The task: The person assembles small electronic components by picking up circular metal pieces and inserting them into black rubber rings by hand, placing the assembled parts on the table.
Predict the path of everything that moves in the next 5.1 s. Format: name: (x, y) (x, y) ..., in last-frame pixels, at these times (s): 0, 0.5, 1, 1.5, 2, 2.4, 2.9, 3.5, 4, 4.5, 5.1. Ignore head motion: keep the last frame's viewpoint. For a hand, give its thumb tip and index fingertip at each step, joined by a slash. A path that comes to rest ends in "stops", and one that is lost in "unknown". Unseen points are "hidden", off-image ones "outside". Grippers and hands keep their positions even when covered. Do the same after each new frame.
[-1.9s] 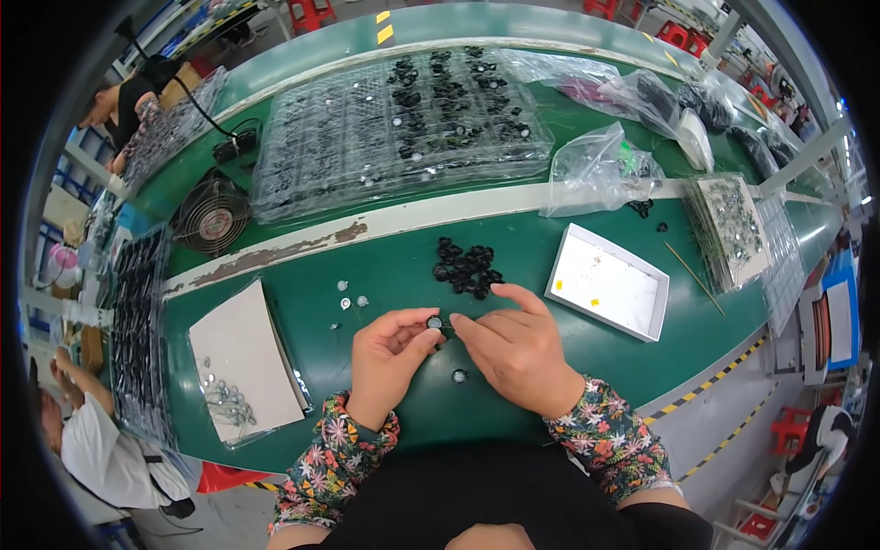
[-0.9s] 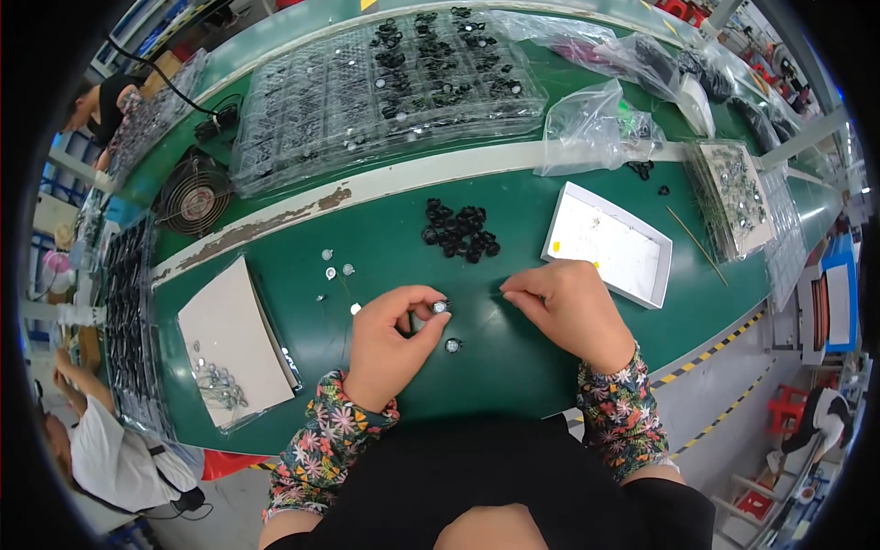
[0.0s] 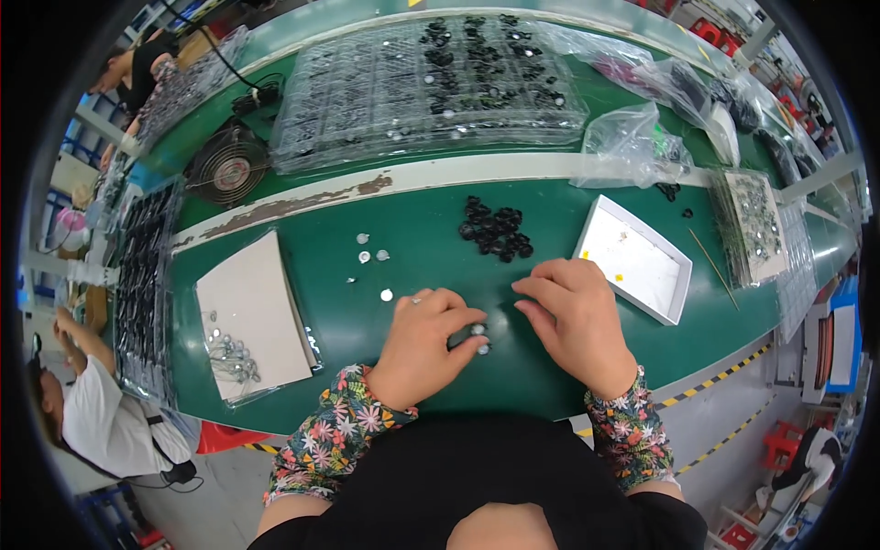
round metal disc with thin wire: (386, 294) (400, 293) (415, 291) (430, 290) (451, 298) (451, 300) (453, 301) (459, 308) (462, 311) (459, 310) (444, 298)
left hand: (478, 339)/(480, 319) (387, 306)/(382, 297) (378, 298)/(379, 292) (424, 304)/(424, 298) (449, 312)/(452, 292) (451, 311)/(453, 289) (454, 315)/(455, 294) (461, 318)/(459, 302) (465, 322)/(464, 306) unknown
right hand: (534, 305)/(533, 289) (463, 317)/(470, 311) (442, 311)/(446, 300) (447, 307)/(458, 297) (465, 304)/(467, 300) (468, 305)/(466, 300) (468, 309)/(468, 304) (474, 315)/(481, 312) (478, 316)/(482, 316) (474, 314)/(475, 316) (545, 258)/(545, 253)

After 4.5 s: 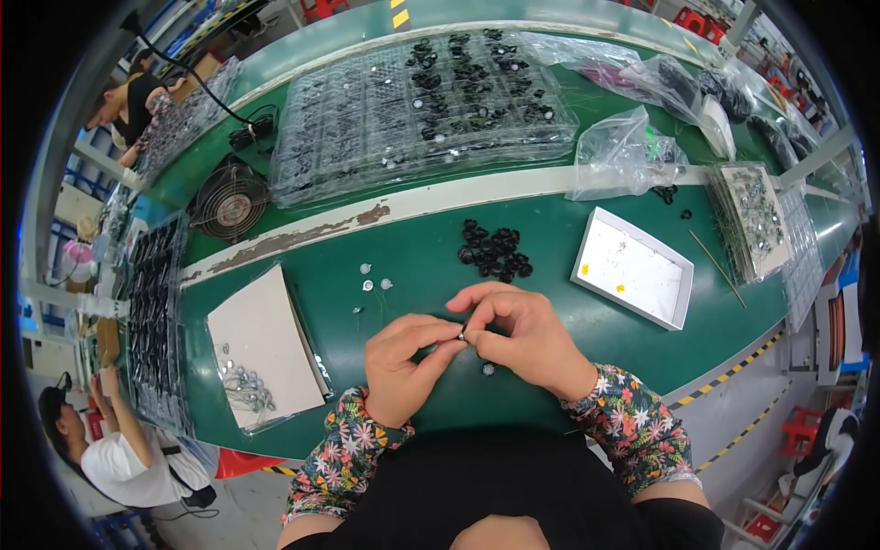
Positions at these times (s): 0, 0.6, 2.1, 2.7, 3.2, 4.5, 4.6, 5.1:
round metal disc with thin wire: (462, 334) (447, 323) (459, 329) (462, 327) (478, 318) (470, 322) (467, 324) (474, 315)
right hand: (477, 337)/(478, 340) (543, 278)/(543, 273) (474, 335)/(475, 326) (480, 337)/(481, 322) (489, 328)/(492, 315) (483, 330)/(487, 314) (480, 333)/(484, 318) (486, 324)/(490, 311)

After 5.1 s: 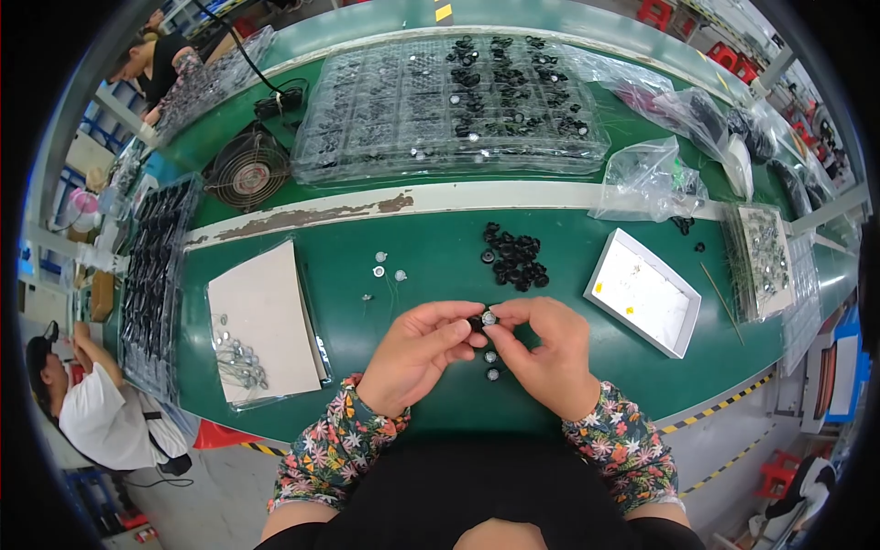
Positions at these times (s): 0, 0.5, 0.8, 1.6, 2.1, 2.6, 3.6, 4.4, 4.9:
left hand: (463, 323)/(486, 306) (466, 324)/(486, 309) (468, 326)/(484, 306) (467, 330)/(486, 311) (463, 325)/(477, 307) (465, 327)/(476, 306) (469, 333)/(484, 308) (476, 333)/(490, 311) (477, 336)/(491, 312)

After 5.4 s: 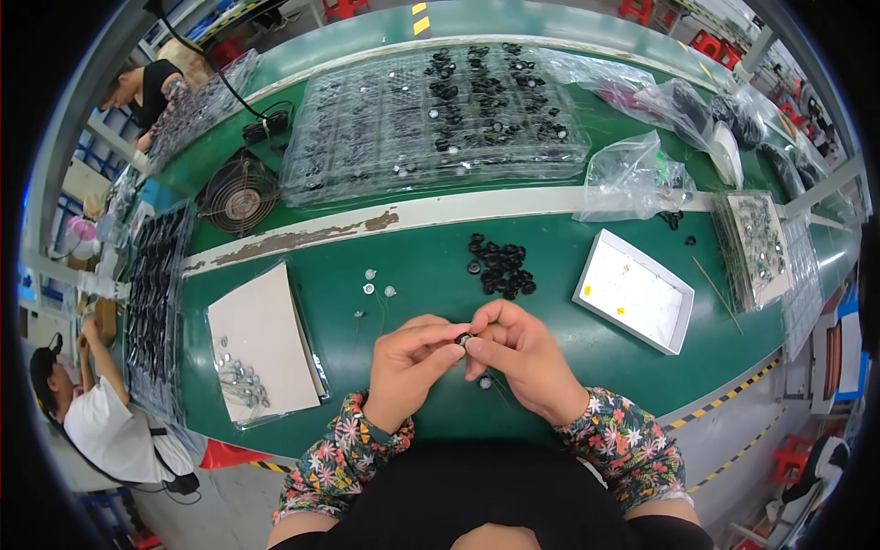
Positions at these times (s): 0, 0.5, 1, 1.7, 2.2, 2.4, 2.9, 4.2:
left hand: (465, 352)/(473, 326) (457, 349)/(469, 329) (458, 352)/(473, 337) (466, 366)/(477, 345) (455, 346)/(475, 332) (450, 341)/(474, 330) (453, 340)/(474, 326) (461, 353)/(473, 328)

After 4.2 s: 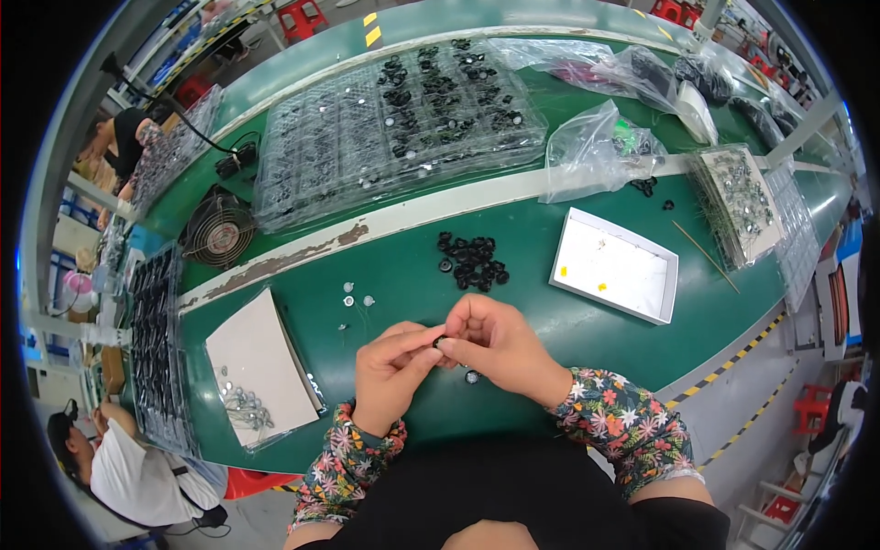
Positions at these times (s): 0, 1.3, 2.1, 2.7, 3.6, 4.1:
round metal disc with thin wire: hidden (460, 329) (431, 327) (429, 330) (463, 353) (463, 353)
black rubber ring: hidden (460, 329) (431, 327) (429, 330) (463, 353) (463, 353)
round metal disc with thin wire: (369, 301) (369, 301) (369, 301) (369, 301) (369, 303) (424, 327)
left hand: (442, 353)/(449, 327) (466, 332)/(466, 324) (441, 338)/(434, 315) (439, 340)/(438, 317) (382, 308)/(370, 302) (434, 334)/(424, 324)
right hand: (447, 346)/(455, 338) (473, 328)/(475, 324) (459, 325)/(456, 320) (508, 311)/(506, 308) (467, 332)/(464, 327) (449, 328)/(443, 322)

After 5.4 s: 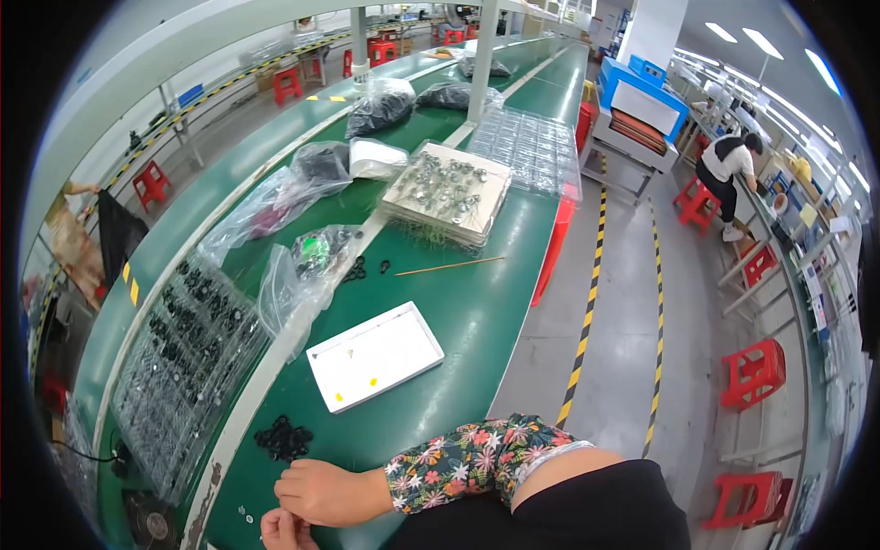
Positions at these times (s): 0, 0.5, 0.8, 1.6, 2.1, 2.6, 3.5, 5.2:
round metal disc with thin wire: hidden hidden hidden (279, 501) (294, 511) (297, 504) (296, 506) (279, 503)
left hand: (288, 512)/(292, 510) (284, 511)/(289, 506) (282, 510)/(287, 506) (282, 514)/(281, 502) (299, 512)/(298, 506) (300, 505)/(309, 497) (307, 506)/(313, 497) (276, 518)/(278, 496)
right hand: (311, 518)/(306, 507) (306, 516)/(304, 508) (305, 517)/(304, 509) (293, 491)/(298, 490) (358, 345)/(363, 344) (314, 479)/(306, 464) (320, 499)/(306, 496) (296, 512)/(294, 503)

